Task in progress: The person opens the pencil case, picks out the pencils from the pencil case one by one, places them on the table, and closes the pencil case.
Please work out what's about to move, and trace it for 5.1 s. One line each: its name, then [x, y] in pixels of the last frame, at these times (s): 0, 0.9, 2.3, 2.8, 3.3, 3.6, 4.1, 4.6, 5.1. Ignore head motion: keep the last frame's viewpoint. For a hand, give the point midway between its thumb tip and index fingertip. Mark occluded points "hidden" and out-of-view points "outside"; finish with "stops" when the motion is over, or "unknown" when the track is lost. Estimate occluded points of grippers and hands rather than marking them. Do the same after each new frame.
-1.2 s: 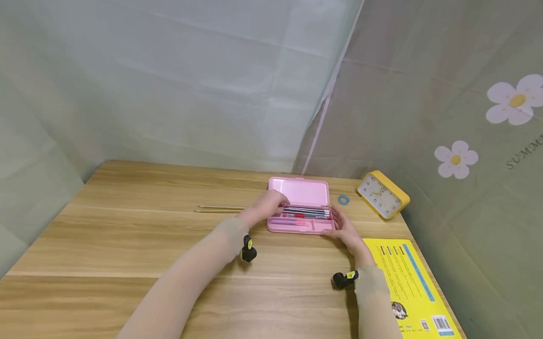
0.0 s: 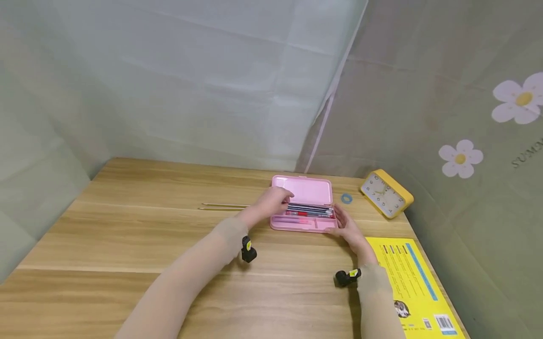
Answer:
dark blue pencil: [303, 204] [287, 190] [232, 208] [229, 212] stops
left hand: [281, 201] [255, 187] [202, 206] [198, 209] [200, 209] [201, 210] [201, 210] [202, 211] [221, 204]

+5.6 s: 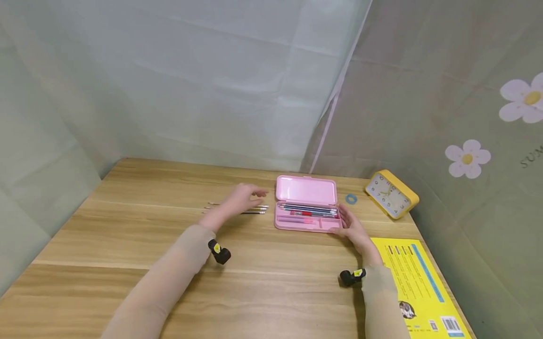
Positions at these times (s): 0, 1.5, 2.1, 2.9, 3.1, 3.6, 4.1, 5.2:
left hand: [256, 196] [283, 202] [283, 205] [284, 203] [284, 203] [285, 205] [284, 204] [275, 199]

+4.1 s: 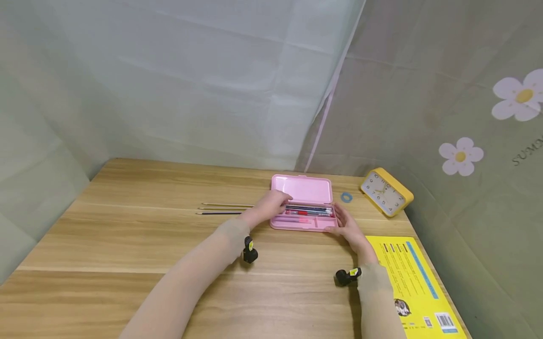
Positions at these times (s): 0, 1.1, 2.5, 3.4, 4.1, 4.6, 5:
black pencil: [303, 206] [299, 201] [237, 205] [228, 217] stops
left hand: [279, 203] [270, 198] [208, 204] [197, 215] stops

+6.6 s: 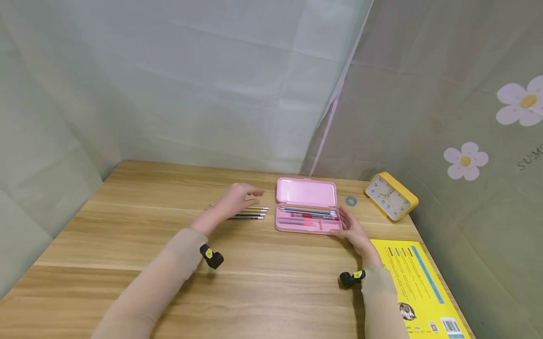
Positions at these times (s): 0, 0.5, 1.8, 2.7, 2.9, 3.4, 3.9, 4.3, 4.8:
left hand: [252, 197] [274, 195] [284, 209] stops

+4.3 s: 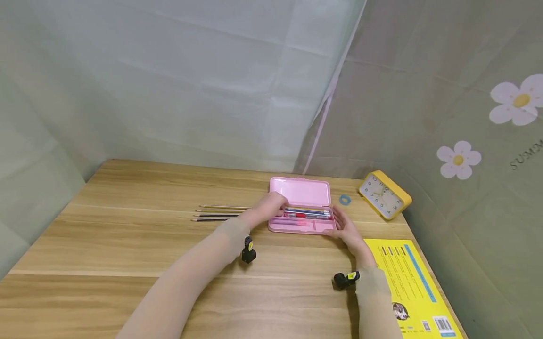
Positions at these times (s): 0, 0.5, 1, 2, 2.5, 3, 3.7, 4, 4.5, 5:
light blue pencil: hidden [301, 211] [301, 211] [300, 208] [299, 207] [283, 198] [241, 205] [230, 213] [225, 222] [224, 225]
left hand: [278, 210] [277, 208] [278, 208] [277, 205] [273, 202] [252, 195] [211, 203] [199, 211] [194, 221] [194, 222]

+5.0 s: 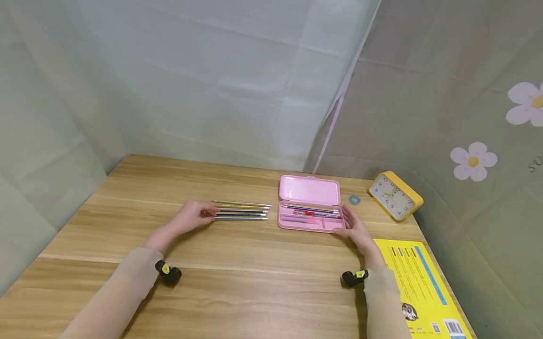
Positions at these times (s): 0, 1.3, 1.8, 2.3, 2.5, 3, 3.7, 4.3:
left hand: [206, 216] [205, 217] [210, 213] [239, 198] [252, 195] [276, 191] [286, 198] [286, 206]

